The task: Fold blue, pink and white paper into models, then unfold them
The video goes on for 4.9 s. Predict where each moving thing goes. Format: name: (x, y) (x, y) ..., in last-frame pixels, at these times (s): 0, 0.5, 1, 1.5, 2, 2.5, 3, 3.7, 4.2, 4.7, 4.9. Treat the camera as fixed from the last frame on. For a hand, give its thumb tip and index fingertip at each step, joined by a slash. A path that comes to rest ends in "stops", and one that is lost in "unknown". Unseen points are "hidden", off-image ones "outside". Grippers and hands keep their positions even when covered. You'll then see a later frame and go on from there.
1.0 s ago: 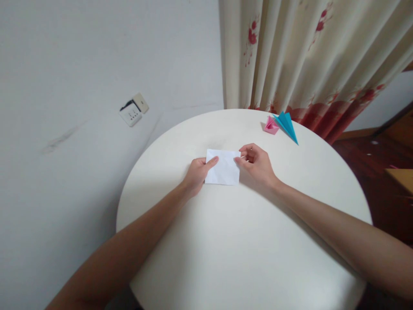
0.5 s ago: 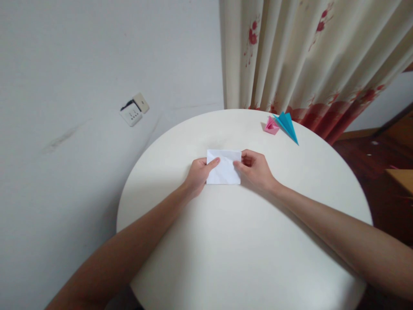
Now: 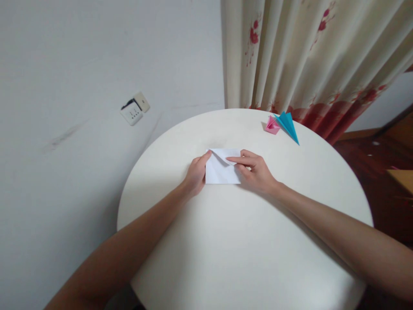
white folded paper: (223, 167) (225, 168) (226, 169) (226, 170) (226, 168) (224, 166) (223, 165) (229, 164) (231, 164) (230, 165) (232, 168)
left hand: (213, 150)/(219, 158) (218, 153)/(222, 159) (224, 162)/(226, 162) (215, 153)/(219, 160) (222, 158)/(225, 161) (221, 158)/(223, 161) (220, 156)/(223, 160) (213, 151)/(222, 158) (218, 154)/(224, 159) (220, 155)/(225, 163) (222, 157)/(226, 165)
right hand: (239, 165)/(226, 160) (240, 161)/(229, 153) (228, 167)/(230, 160) (229, 169)/(228, 164) (232, 162)/(233, 169) (236, 154)/(235, 162) (233, 171)/(228, 158) (242, 154)/(242, 161) (242, 153)/(244, 161) (243, 156)/(243, 141) (242, 156)/(235, 148)

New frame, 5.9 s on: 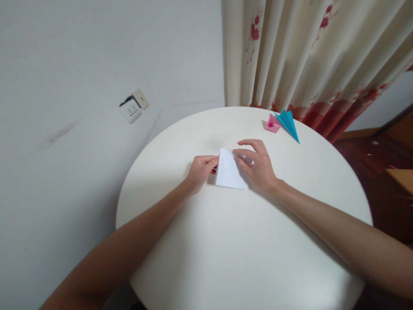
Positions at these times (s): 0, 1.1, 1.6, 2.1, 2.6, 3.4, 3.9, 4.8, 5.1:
white folded paper: (231, 171) (229, 169) (226, 162) (229, 162) (231, 154) (229, 155) (226, 156) (230, 153) (232, 155)
left hand: (223, 158)/(227, 165) (222, 156)/(225, 164) (222, 157)/(225, 164) (226, 163)/(224, 175) (222, 158)/(224, 164) (222, 159)/(217, 141) (218, 155)/(220, 147) (214, 156)/(217, 148) (213, 158)/(219, 150)
right hand: (239, 157)/(233, 155) (238, 156)/(233, 155) (224, 169)/(230, 155) (230, 172)/(227, 150) (241, 153)/(234, 142) (244, 149)/(236, 144) (238, 154)/(229, 146) (250, 145)/(251, 153) (251, 149)/(250, 153)

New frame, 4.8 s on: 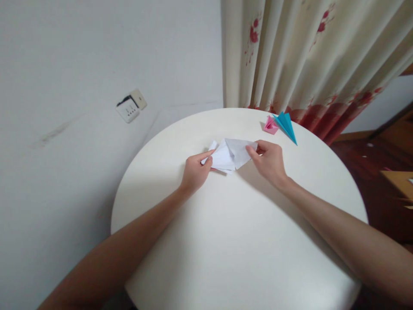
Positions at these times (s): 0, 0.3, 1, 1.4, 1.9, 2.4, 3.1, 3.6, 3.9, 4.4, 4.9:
left hand: (213, 157)/(216, 150) (212, 159)/(217, 151) (210, 158)/(216, 152) (213, 156)/(216, 153) (221, 166)/(219, 153) (216, 160)/(215, 158) (215, 158)/(210, 154) (217, 160)/(217, 158) (216, 159)/(215, 157) (218, 159)/(213, 156) (227, 167)/(216, 153)
right hand: (249, 147)/(250, 155) (250, 151)/(249, 154) (253, 152)/(242, 145) (248, 151)/(241, 152) (248, 148)/(244, 151) (250, 155)/(248, 157) (247, 150)/(251, 149) (251, 145)/(253, 136) (250, 146)/(254, 141) (242, 152)/(248, 135) (242, 150)/(243, 149)

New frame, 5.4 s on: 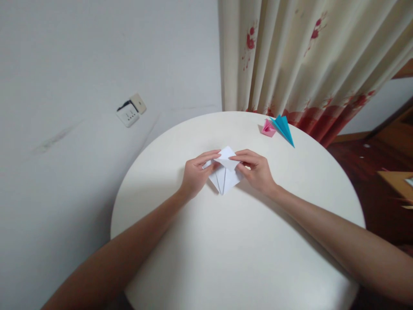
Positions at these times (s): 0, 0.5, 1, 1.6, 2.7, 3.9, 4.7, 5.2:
white folded paper: (225, 171) (226, 169) (226, 173) (228, 192) (223, 175) (230, 178) (230, 192) (231, 196)
left hand: (220, 164)/(221, 157) (221, 162)/(219, 161) (227, 170)/(225, 170) (226, 170)/(226, 174) (225, 169)/(223, 172) (227, 170)/(225, 175) (226, 168)/(225, 171) (223, 164)/(225, 171)
right hand: (235, 164)/(229, 160) (234, 162)/(235, 158) (226, 172)/(228, 173) (226, 190)/(227, 192) (231, 164)/(234, 175) (228, 173)/(229, 176) (227, 189)/(228, 189) (227, 194)/(227, 195)

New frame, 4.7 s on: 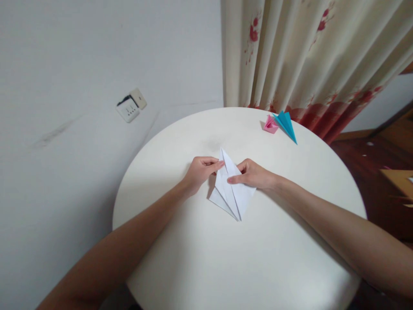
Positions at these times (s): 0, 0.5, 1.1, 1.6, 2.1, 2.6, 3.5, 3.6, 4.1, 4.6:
white folded paper: (230, 187) (231, 191) (228, 184) (232, 164) (240, 154) (240, 154) (226, 163) (225, 162) (225, 167) (226, 166)
left hand: (226, 163)/(225, 166) (223, 158)/(225, 166) (210, 148)/(218, 155) (231, 171)/(229, 174) (232, 171)/(229, 180) (230, 169)/(228, 176) (220, 156)/(214, 145) (222, 160)/(212, 144) (223, 164)/(219, 150) (222, 160)/(217, 149)
right hand: (228, 184)/(228, 184) (227, 189)/(228, 190) (226, 180)/(228, 182) (233, 158)/(233, 161) (243, 148)/(243, 149) (243, 148)/(242, 149) (234, 166)/(225, 165) (239, 166)/(224, 164) (235, 159)/(234, 153) (236, 160)/(237, 155)

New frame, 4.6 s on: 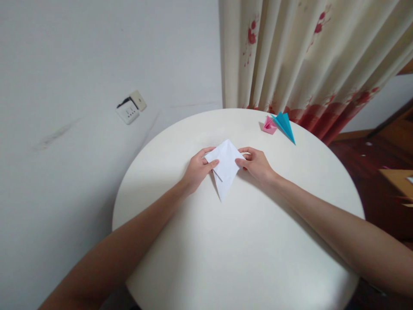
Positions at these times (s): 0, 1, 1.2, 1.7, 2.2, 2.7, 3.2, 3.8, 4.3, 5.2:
white folded paper: (225, 166) (228, 175) (228, 178) (230, 178) (230, 179) (231, 181) (233, 183) (228, 181) (225, 169) (230, 187)
left hand: (221, 161)/(216, 150) (224, 164)/(225, 156) (224, 167)/(227, 159) (225, 163)/(233, 163) (229, 171)/(229, 164) (231, 174)/(228, 177) (233, 176)/(232, 183) (229, 171)/(228, 179) (225, 163)/(226, 168) (232, 174)/(224, 186)
right hand: (235, 161)/(236, 155) (229, 160)/(229, 166) (231, 158)/(230, 165) (234, 156)/(235, 165) (233, 155)/(235, 165) (230, 159)/(233, 165) (232, 155)/(233, 162) (229, 158)/(228, 163) (229, 162)/(231, 164) (231, 161)/(232, 165)

